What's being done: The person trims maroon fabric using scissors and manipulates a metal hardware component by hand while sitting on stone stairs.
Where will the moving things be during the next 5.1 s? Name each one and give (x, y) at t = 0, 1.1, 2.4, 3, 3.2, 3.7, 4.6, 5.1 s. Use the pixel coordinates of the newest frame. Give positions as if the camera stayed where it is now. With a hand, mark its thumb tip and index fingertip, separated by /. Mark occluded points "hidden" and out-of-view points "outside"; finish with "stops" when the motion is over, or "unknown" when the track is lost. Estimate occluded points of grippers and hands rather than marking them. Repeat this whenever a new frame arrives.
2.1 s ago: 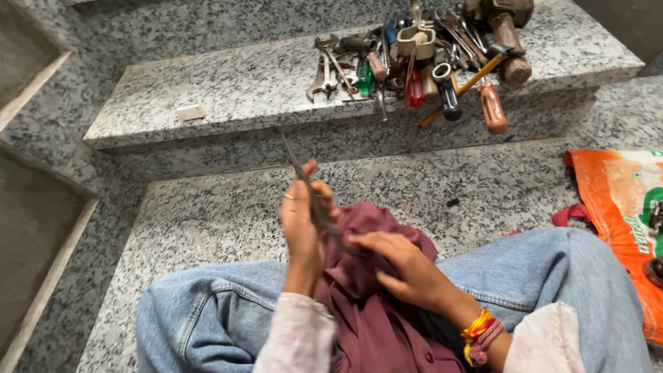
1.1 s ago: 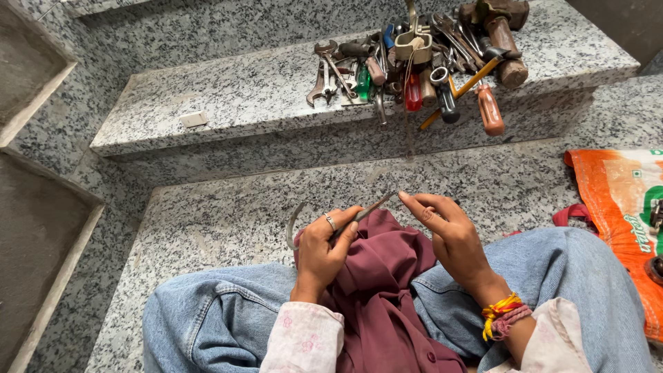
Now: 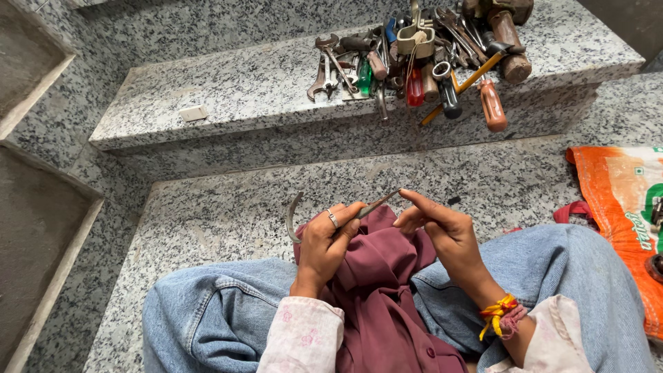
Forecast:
metal scissor blade with curved handle: (352, 219) (349, 216) (340, 227) (321, 237) (297, 203) (340, 229) (362, 221) (373, 217)
maroon fabric: (379, 288) (383, 287) (394, 278) (387, 293) (382, 291) (384, 294) (371, 283) (358, 276)
left hand: (358, 221)/(361, 203) (354, 217)/(357, 203) (354, 217)/(354, 200) (356, 210)/(355, 196) (296, 194)/(304, 180) (304, 201)/(313, 188) (332, 213)/(357, 212) (321, 215)/(350, 206)
right hand: (426, 226)/(405, 192) (404, 228)/(391, 209) (425, 205)/(420, 198) (383, 245)/(383, 224) (386, 234)/(389, 227) (366, 259)/(363, 233) (366, 256)/(364, 240) (418, 218)/(416, 213)

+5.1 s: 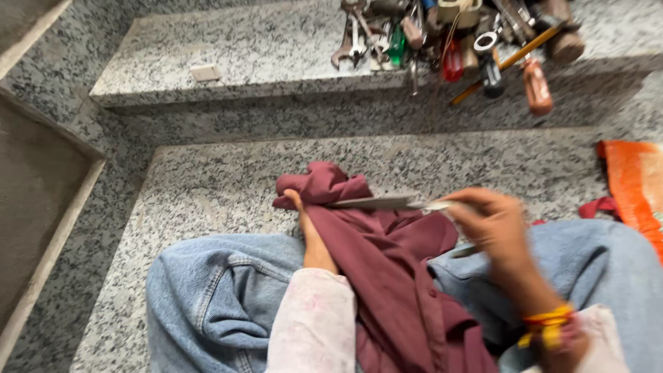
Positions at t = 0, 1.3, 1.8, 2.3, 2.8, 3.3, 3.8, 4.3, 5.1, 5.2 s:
metal scissor blade with curved handle: (399, 203) (419, 179) (388, 205) (409, 228) (398, 255) (364, 246) (353, 226) (361, 232) (378, 242) (377, 240)
maroon fabric: (378, 264) (413, 223) (404, 250) (399, 264) (383, 274) (367, 262) (356, 256) (362, 252) (375, 280) (374, 276)
left hand: (339, 196)/(368, 188) (328, 171)/(359, 169) (333, 177)/(367, 176) (333, 187)/(367, 188) (299, 193)/(328, 191) (312, 195)/(335, 201) (323, 189)/(340, 206) (339, 186)/(349, 203) (338, 204)/(351, 215) (340, 204)/(354, 217)
right hand: (450, 209)/(446, 203) (456, 186)/(457, 191) (407, 231)/(411, 222) (412, 236)/(409, 229) (417, 283)/(426, 282) (369, 259)/(372, 257) (369, 251)/(366, 248) (381, 270)/(382, 271) (385, 255)/(372, 244) (388, 257)/(373, 245)

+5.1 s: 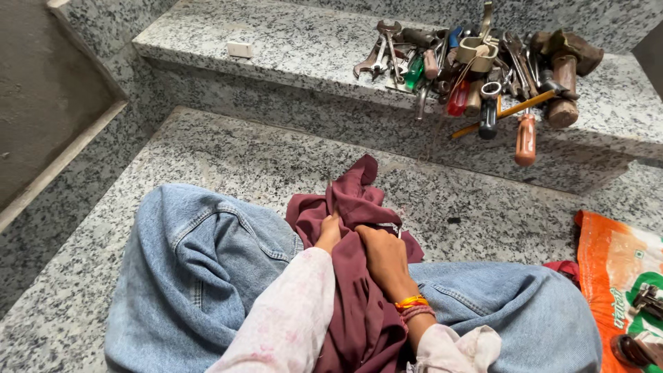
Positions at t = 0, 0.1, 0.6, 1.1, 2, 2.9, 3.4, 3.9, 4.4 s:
metal scissor blade with curved handle: (363, 226) (362, 225) (377, 215) (416, 225) (391, 197) (395, 187) (390, 192) (431, 167) (379, 201)
maroon fabric: (352, 264) (352, 264) (362, 264) (361, 262) (365, 254) (365, 249) (365, 248) (360, 249) (359, 249)
left hand: (337, 194)/(346, 207) (339, 195)/(348, 211) (357, 192)/(355, 213) (354, 191)/(357, 205) (358, 191)/(364, 195) (358, 205)/(347, 185) (351, 197)/(345, 182) (323, 186)/(326, 180) (354, 196)/(361, 192)
right hand: (366, 239)/(357, 227) (368, 242)/(357, 228) (374, 256)/(376, 256) (442, 233)/(441, 233) (424, 241)/(416, 230) (427, 230)/(428, 208) (433, 231)/(431, 220) (466, 210)/(469, 191) (433, 236)/(421, 227)

